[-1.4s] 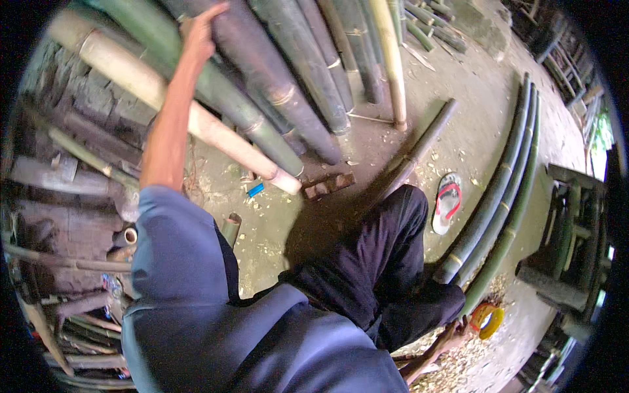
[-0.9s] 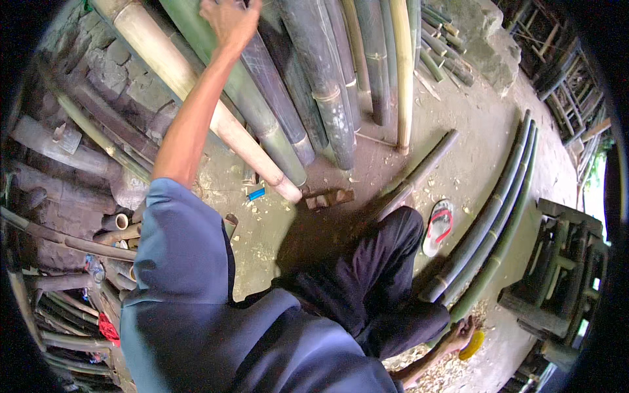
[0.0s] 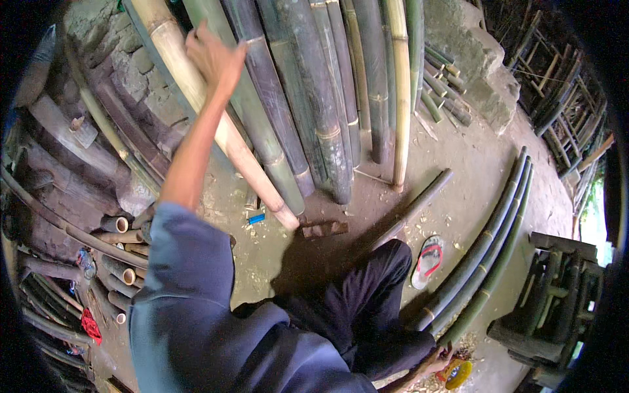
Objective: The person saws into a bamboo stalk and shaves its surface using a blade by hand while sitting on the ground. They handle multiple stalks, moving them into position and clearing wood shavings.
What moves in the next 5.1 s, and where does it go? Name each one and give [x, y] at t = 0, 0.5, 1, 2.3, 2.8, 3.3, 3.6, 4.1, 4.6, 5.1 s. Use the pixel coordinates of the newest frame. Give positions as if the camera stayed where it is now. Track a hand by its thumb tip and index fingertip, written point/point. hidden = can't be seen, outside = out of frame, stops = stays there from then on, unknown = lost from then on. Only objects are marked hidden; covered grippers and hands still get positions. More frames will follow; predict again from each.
pale cream bamboo pole: [208, 110] [193, 131] [179, 154] [160, 169] stops
thick dark bamboo pole with a tan stripe: [259, 65] [259, 65] [259, 65] [259, 65] [270, 89] [279, 101] [267, 88] [246, 65] [424, 195] [501, 259]
thick green bamboo pole: [246, 103] [246, 103] [246, 103] [222, 93] [242, 118] [244, 138] stops
left hand: [236, 43]/[196, 25] [188, 103]/[176, 98] [176, 130]/[163, 124] [266, 30]/[240, 32] [260, 31]/[248, 23] [266, 54]/[261, 46] [276, 54]/[252, 35] [261, 76]/[251, 64] outside/[464, 2] unknown
right hand: [441, 347]/[450, 342] [434, 346]/[441, 343] [431, 349]/[438, 346] [427, 350]/[434, 346] [426, 356]/[433, 353] [427, 356]/[436, 351] [430, 354]/[439, 348] [424, 349]/[433, 344] [449, 317]/[465, 303] [413, 322]/[446, 317]

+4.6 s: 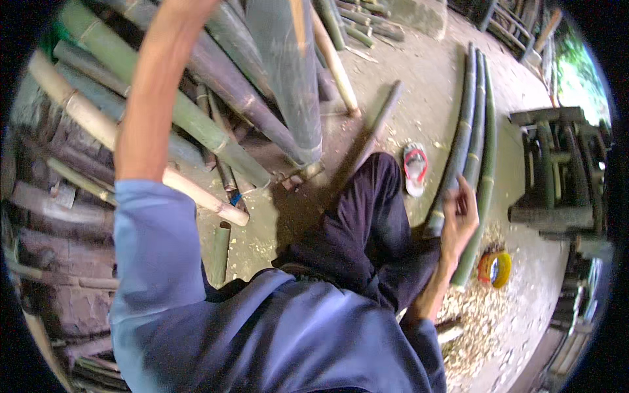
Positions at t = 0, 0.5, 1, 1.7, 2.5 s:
thick dark bamboo pole with a tan stripe: [280, 29] [472, 125] [538, 249] [436, 249] [453, 231]
right hand: [451, 196]/[459, 176] [421, 221]/[453, 205] [417, 338]/[444, 346] outside [401, 337]/[425, 339]

